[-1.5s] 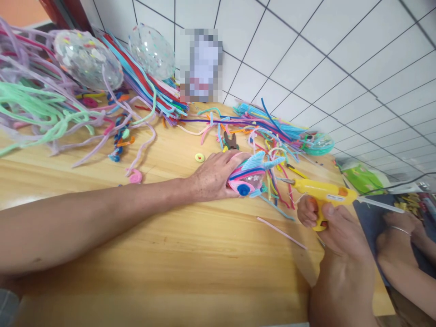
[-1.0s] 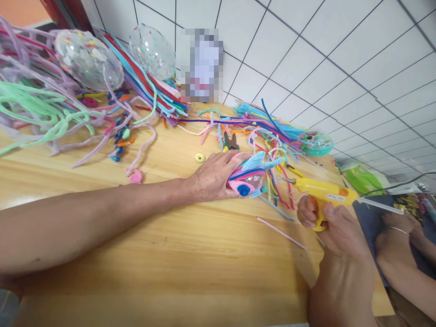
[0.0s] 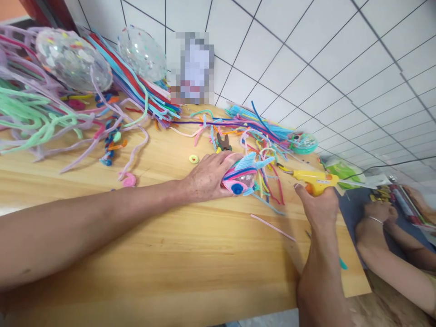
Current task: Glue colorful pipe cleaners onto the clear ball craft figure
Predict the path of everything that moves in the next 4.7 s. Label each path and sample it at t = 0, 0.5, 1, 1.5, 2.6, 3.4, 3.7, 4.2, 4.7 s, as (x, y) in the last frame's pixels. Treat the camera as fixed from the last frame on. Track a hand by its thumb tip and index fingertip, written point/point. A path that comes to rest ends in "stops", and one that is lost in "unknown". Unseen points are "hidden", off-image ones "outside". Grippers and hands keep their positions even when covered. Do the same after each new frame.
pipe cleaner ball craft figure: (240, 176) (240, 177) (239, 175) (240, 182) (247, 188) stops
yellow hot glue gun: (315, 180) (313, 179) (310, 181) (313, 180) (291, 178) (298, 178) (298, 178) (300, 178) (303, 180)
left hand: (222, 190)/(230, 158) (223, 191)/(229, 159) (222, 188)/(229, 156) (214, 214)/(231, 156) (268, 209)/(274, 186) (267, 208)/(276, 195) (271, 208)/(276, 196) stops
right hand: (283, 186)/(299, 191) (287, 186)/(296, 190) (279, 184)/(288, 193) (289, 181)/(286, 182) (266, 189)/(277, 169) (270, 188)/(279, 175) (273, 189)/(283, 176) (272, 189)/(281, 177) (274, 191)/(288, 176)

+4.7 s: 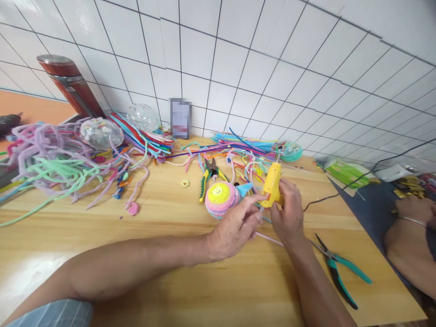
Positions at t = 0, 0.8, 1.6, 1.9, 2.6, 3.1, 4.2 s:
yellow hot glue gun: (272, 184) (274, 185) (270, 189) (267, 190) (265, 193) stops
left hand: (248, 217)/(256, 201) (250, 216)/(255, 203) (250, 196)/(242, 214) (246, 198)/(240, 217) (243, 202)/(235, 219) (243, 200)/(238, 216) (242, 202)/(239, 218)
right hand: (255, 199)/(260, 183) (261, 200)/(261, 188) (257, 201)/(261, 188) (257, 201)/(262, 184) (257, 203)/(256, 191) stops

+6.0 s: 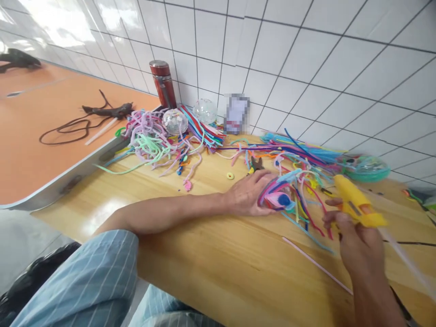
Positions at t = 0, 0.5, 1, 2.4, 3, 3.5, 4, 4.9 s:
pipe cleaner ball craft figure: (278, 193) (268, 185) (270, 185) (271, 183) (271, 185) (272, 185) (271, 185) (269, 189)
yellow hot glue gun: (356, 203) (348, 206) (340, 209) (313, 214) (299, 221) (302, 223) (304, 224) (362, 206)
left hand: (262, 213)/(266, 179) (260, 206)/(261, 174) (262, 210)/(259, 171) (261, 204)/(256, 171) (262, 205)/(258, 173) (262, 205)/(259, 174) (263, 204)/(259, 174) (253, 206)/(257, 175)

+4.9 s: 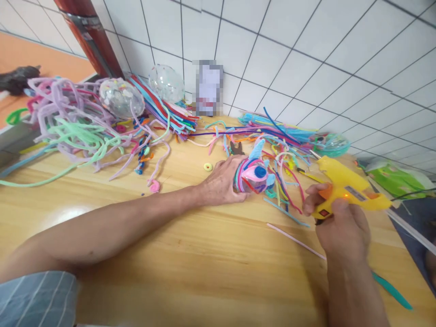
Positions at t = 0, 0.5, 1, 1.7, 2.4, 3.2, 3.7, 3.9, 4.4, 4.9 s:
pipe cleaner ball craft figure: (252, 175) (259, 192) (246, 143) (244, 110) (256, 174) (257, 185) stops
yellow hot glue gun: (346, 186) (348, 188) (346, 184) (341, 184) (316, 183) (302, 182) (313, 188) (326, 205) (306, 214) (302, 212)
left hand: (237, 195)/(239, 161) (232, 211)/(247, 174) (234, 170)/(217, 126) (232, 133)/(219, 95) (245, 201)/(234, 161) (235, 205)/(243, 173) (245, 208)/(240, 177) (241, 204)/(247, 171) (241, 203)/(250, 172) (241, 201)/(252, 173)
right hand: (323, 197)/(306, 191) (326, 194)/(303, 188) (319, 187)/(303, 187) (311, 190)/(295, 189) (294, 191)/(276, 187) (282, 190)/(270, 185) (290, 195)/(277, 190) (307, 217)/(288, 205) (287, 228)/(277, 222) (282, 225)/(273, 219)

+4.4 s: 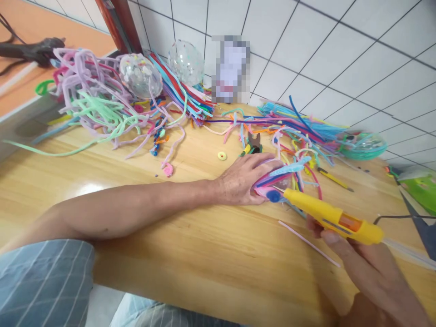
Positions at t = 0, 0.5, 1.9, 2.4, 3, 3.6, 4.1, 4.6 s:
right hand: (306, 230)/(293, 223) (301, 227)/(289, 219) (298, 228)/(291, 227) (305, 233)/(292, 224) (302, 228)/(296, 229) (298, 226)/(295, 232) (298, 227)/(297, 233) (296, 224)/(292, 225)

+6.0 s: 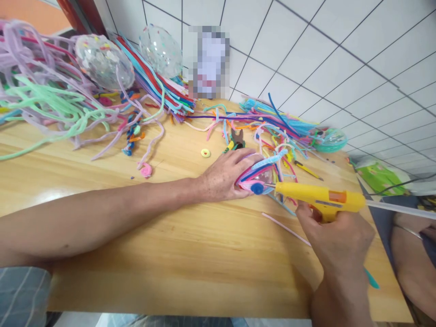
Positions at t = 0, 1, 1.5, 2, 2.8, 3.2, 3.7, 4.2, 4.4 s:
yellow hot glue gun: (320, 197) (311, 195) (309, 201) (308, 202) (306, 200) (304, 200) (307, 201) (302, 203) (305, 203)
right hand: (291, 202)/(303, 221) (288, 200)/(306, 227) (292, 198)/(291, 200) (291, 200)/(290, 199) stops

